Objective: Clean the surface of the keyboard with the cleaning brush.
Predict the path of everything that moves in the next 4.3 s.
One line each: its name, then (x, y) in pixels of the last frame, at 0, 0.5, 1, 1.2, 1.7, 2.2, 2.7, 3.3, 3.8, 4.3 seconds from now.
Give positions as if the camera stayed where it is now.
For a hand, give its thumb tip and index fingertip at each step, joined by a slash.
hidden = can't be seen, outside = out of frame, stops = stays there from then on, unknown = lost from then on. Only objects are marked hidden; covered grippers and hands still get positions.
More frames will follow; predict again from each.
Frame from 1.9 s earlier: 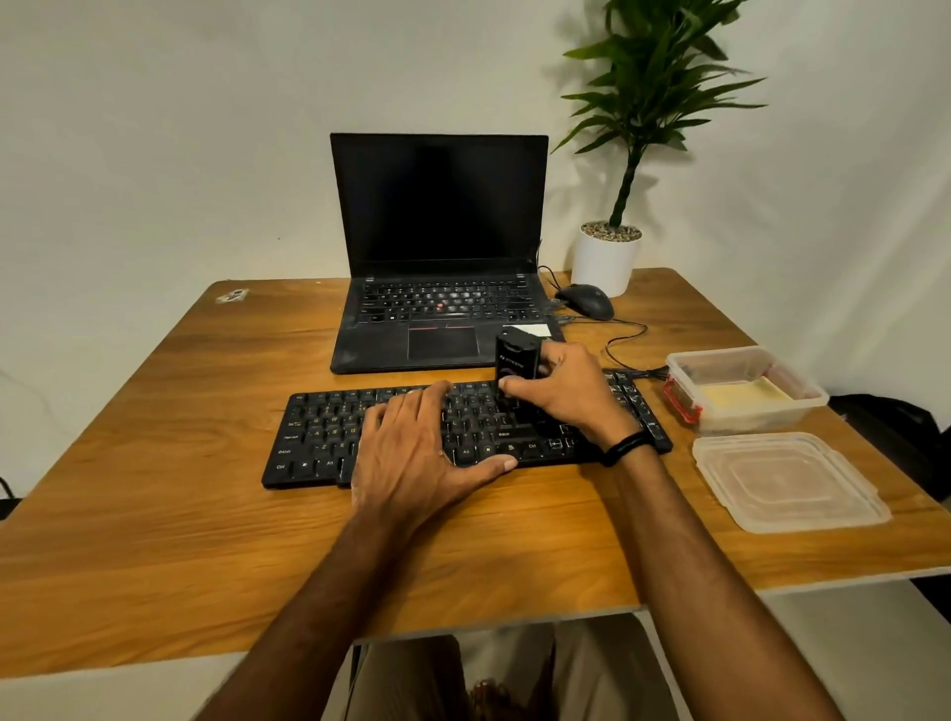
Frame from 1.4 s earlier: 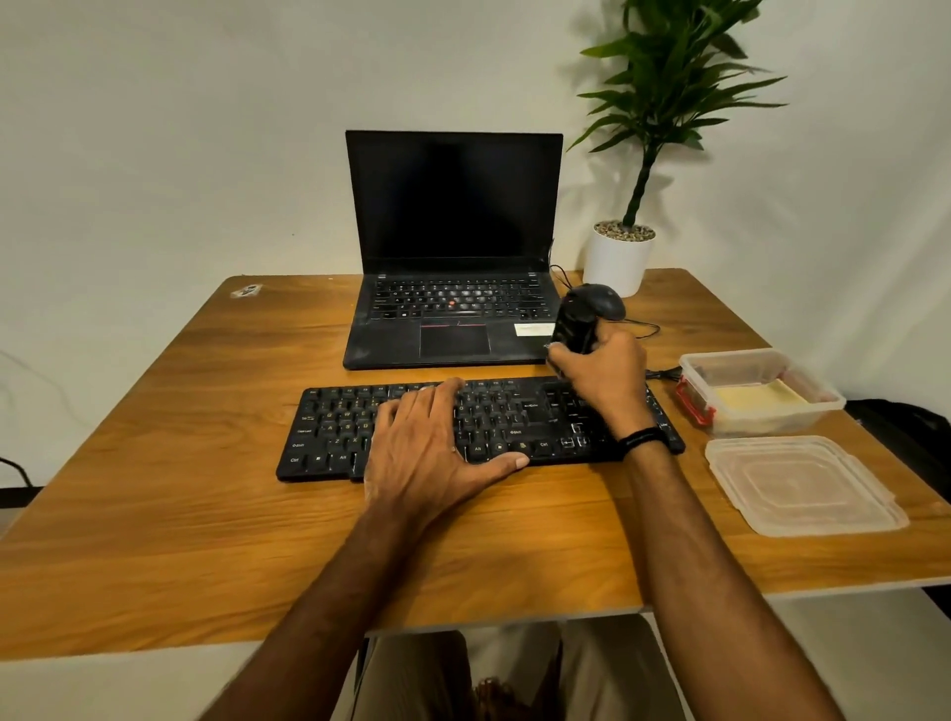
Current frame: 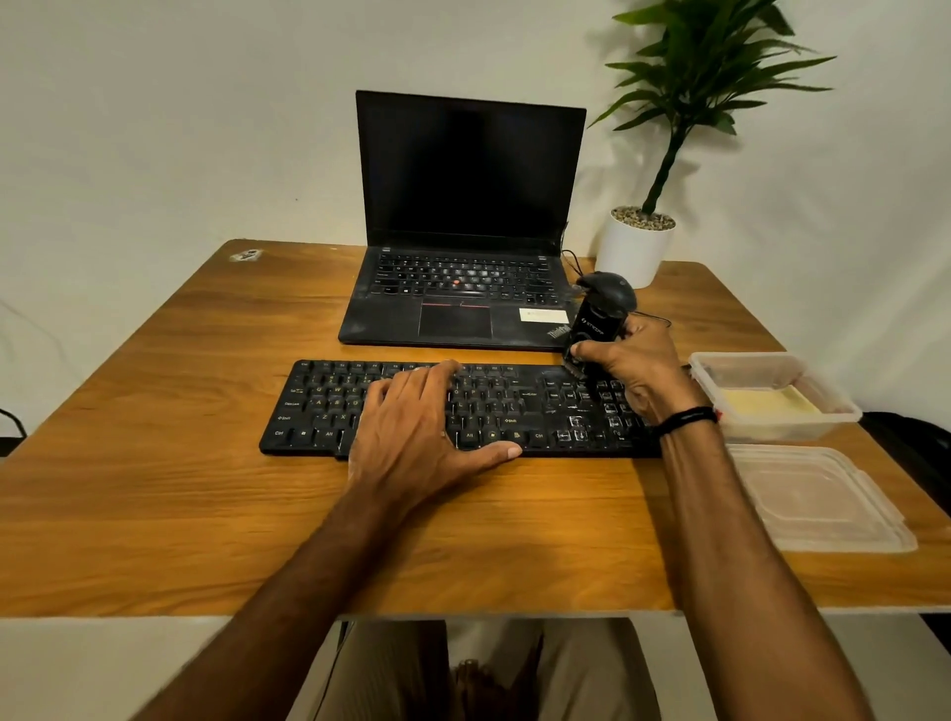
black cleaning brush: (596, 327) (594, 325) (576, 324) (580, 325) (586, 323) (575, 323) (570, 325) (552, 334) (549, 332) (514, 337)
right hand: (575, 351)/(590, 323) (569, 348)/(581, 319) (552, 339)/(566, 323) (555, 338)/(568, 324) (562, 336)/(575, 322) (555, 334)/(570, 317) (553, 339)/(567, 326) (532, 348)/(545, 333) (527, 358)/(542, 328) (495, 358)/(509, 339)

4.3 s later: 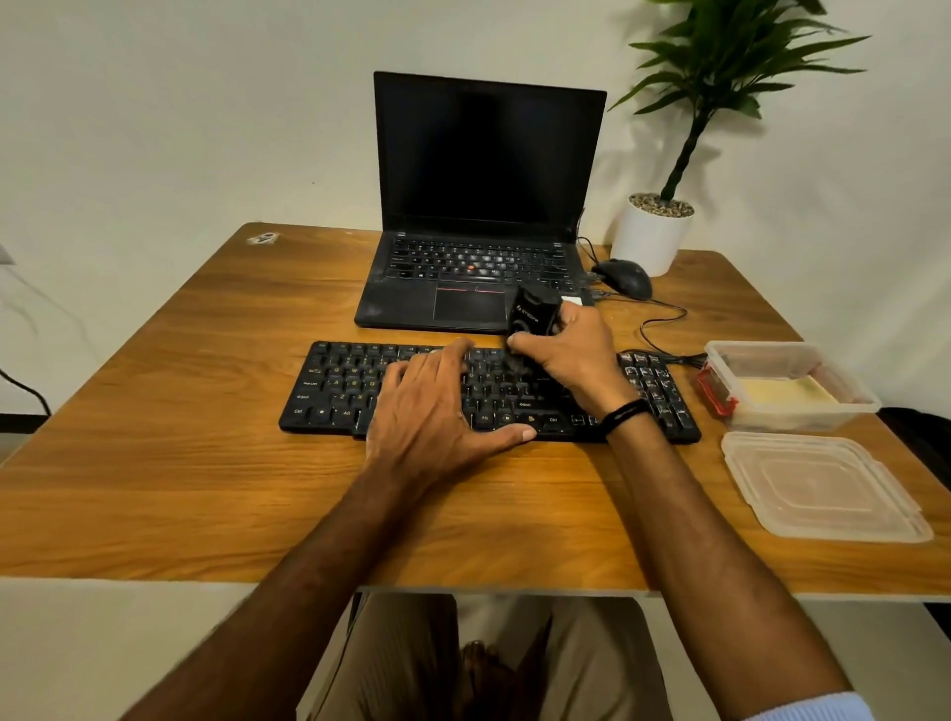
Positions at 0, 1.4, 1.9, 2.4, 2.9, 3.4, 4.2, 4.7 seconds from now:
black cleaning brush: (530, 321) (525, 324) (565, 364) (603, 347) (607, 383) (616, 380) (612, 372) (610, 367)
left hand: (535, 426)/(468, 339) (531, 427)/(458, 321) (536, 429)/(475, 347) (566, 432)/(507, 360) (577, 438)/(515, 362) stops
right hand: (512, 341)/(525, 323) (509, 343)/(519, 319) (549, 384)/(554, 355) (584, 365)/(598, 328) (593, 410)/(597, 383) (601, 409)/(604, 384) (595, 402)/(603, 376) (596, 382)/(614, 358)

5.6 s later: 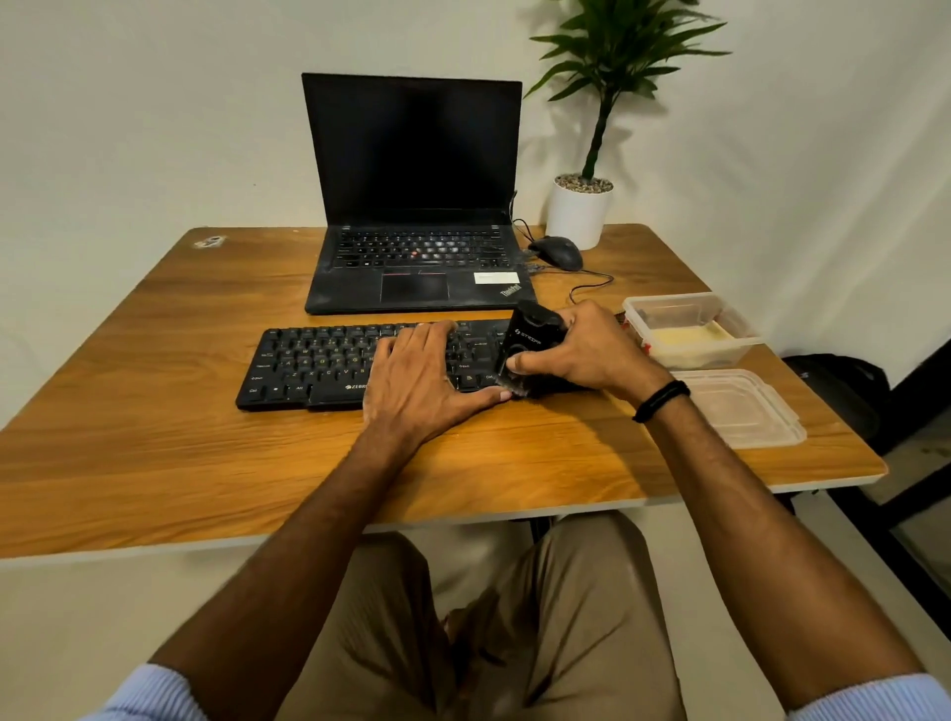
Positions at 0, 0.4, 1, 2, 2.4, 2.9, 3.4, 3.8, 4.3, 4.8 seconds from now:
black cleaning brush: (530, 342) (534, 329) (553, 332) (540, 324) (526, 325) (541, 316) (514, 321) (512, 318) (528, 306) (538, 296)
right hand: (513, 360)/(530, 345) (515, 347)/(533, 336) (539, 356)/(559, 346) (528, 339)/(529, 273) (519, 340)/(526, 274) (526, 331)/(547, 267) (509, 338)/(520, 275) (505, 333)/(508, 274) (516, 325)/(525, 266) (526, 314)/(543, 253)

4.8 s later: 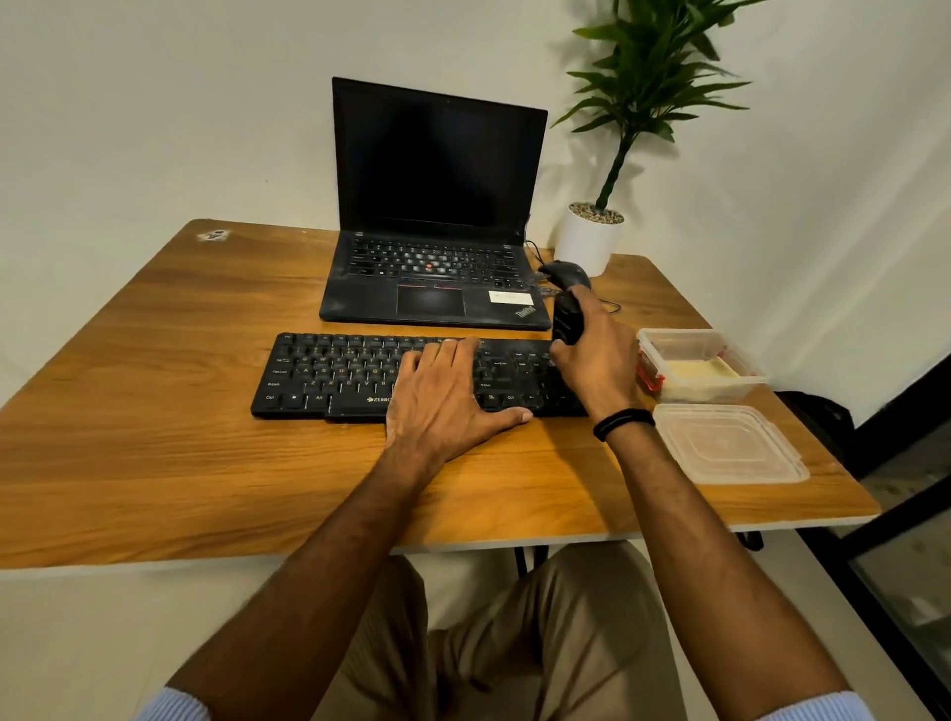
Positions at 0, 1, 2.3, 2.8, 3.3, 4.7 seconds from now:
black cleaning brush: (566, 323) (534, 337) (521, 312) (536, 324) (551, 317) (504, 332)
left hand: (532, 408)/(473, 343) (532, 407)/(475, 340) (532, 408)/(475, 341) (533, 408)/(475, 340) (532, 406)/(473, 338) (535, 408)/(467, 317)
right hand: (553, 340)/(573, 281) (526, 352)/(541, 293) (506, 332)/(515, 286) (524, 336)/(541, 287) (534, 332)/(554, 281) (497, 345)/(507, 294)

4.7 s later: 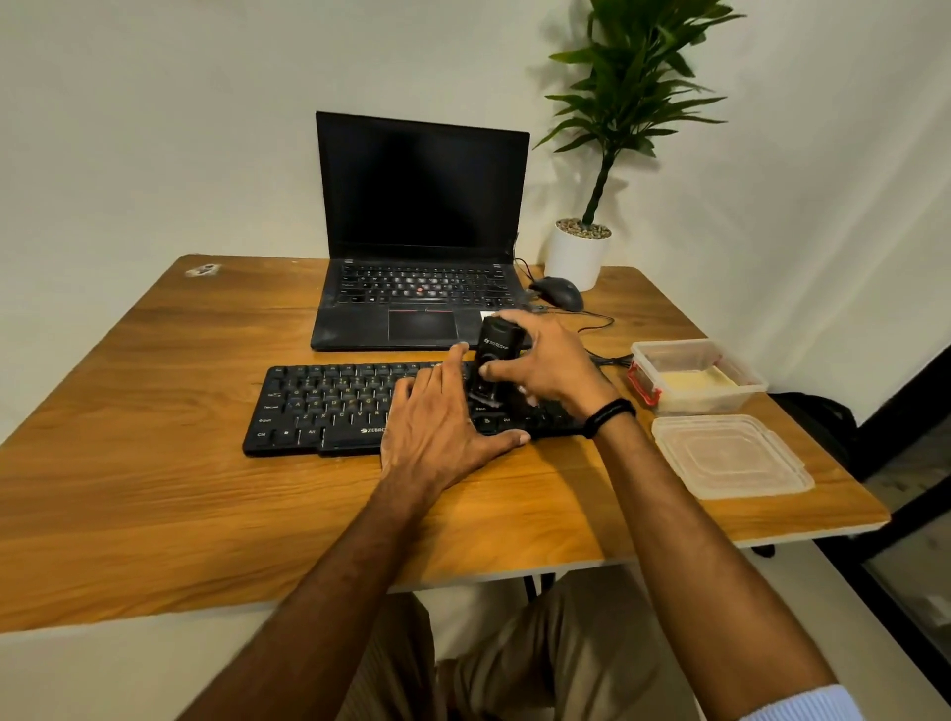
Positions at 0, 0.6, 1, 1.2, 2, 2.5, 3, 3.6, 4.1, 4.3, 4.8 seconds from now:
black cleaning brush: (495, 354) (595, 348) (576, 349) (565, 344) (542, 367) (547, 372) (590, 373) (595, 373) (611, 372) (590, 376) (570, 357)
black external keyboard: (446, 403) (436, 404) (403, 405) (401, 405) stops
left hand: (531, 429)/(457, 341) (518, 431)/(447, 346) (503, 431)/(442, 371) (528, 429)/(462, 379) stops
right hand: (489, 367)/(497, 315) (576, 352)/(605, 339) (559, 357)/(574, 356) (545, 353)/(570, 337) (526, 378)/(544, 368) (531, 383)/(548, 374) (571, 386)/(588, 377) (575, 384)/(594, 382) (588, 381)/(609, 383) (570, 384)/(593, 382) (547, 369)/(571, 368)

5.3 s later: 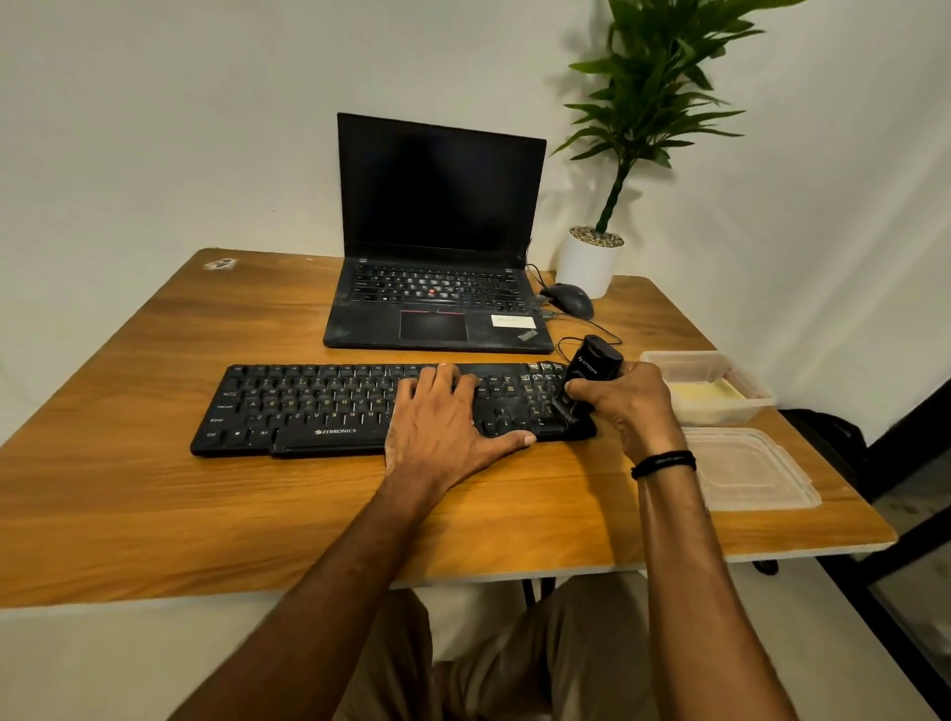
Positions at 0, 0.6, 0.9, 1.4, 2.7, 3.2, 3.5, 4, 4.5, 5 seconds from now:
black cleaning brush: (588, 370) (573, 363) (552, 359) (530, 359) (538, 351) (528, 343) (520, 335) (549, 328) (535, 329) (553, 321)
right hand: (565, 388)/(582, 371) (545, 385)/(562, 363) (527, 373)/(547, 359) (508, 376)/(524, 362) (519, 370)/(532, 358) (512, 359)/(529, 353) (502, 351)/(520, 343) (525, 348)/(545, 336) (519, 346)/(538, 336) (530, 336)/(561, 327)

